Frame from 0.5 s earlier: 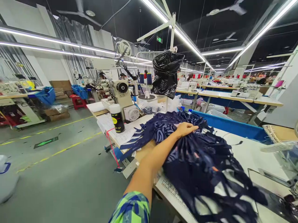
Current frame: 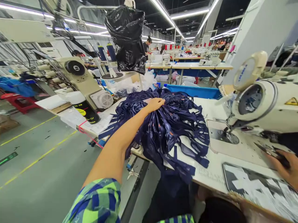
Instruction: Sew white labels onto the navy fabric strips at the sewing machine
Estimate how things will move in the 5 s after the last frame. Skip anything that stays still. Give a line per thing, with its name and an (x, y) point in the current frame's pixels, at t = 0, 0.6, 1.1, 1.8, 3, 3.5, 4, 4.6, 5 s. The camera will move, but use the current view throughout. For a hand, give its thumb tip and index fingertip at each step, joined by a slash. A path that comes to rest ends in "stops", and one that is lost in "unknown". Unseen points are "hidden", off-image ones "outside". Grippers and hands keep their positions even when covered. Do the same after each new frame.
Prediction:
bundle of navy fabric strips: (158, 124) (163, 126) (166, 131) (165, 128) (166, 124) (161, 121) (168, 131) (165, 133) (165, 134)
black thread snips: (272, 152) (280, 153) outside outside (199, 196) (216, 190) outside outside (200, 222)
left hand: (164, 101)/(163, 106) (179, 200)/(177, 196) outside (173, 221)/outside (185, 203)/(185, 204) (202, 184)/(204, 179) outside outside outside
right hand: (271, 157)/(273, 153) (274, 154)/(277, 149) outside outside (206, 200)/(197, 210) (225, 193)/(210, 197) outside outside outside

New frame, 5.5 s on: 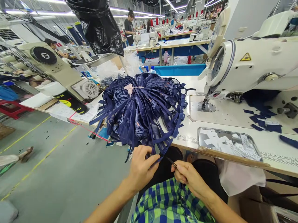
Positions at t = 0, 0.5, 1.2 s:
black thread snips: (171, 162) (176, 155) (177, 144)
left hand: (157, 157)/(160, 157) (160, 150)/(158, 154) (166, 141)/(166, 146)
right hand: (175, 165)/(172, 174) (178, 155)/(173, 164) (181, 144)/(174, 152)

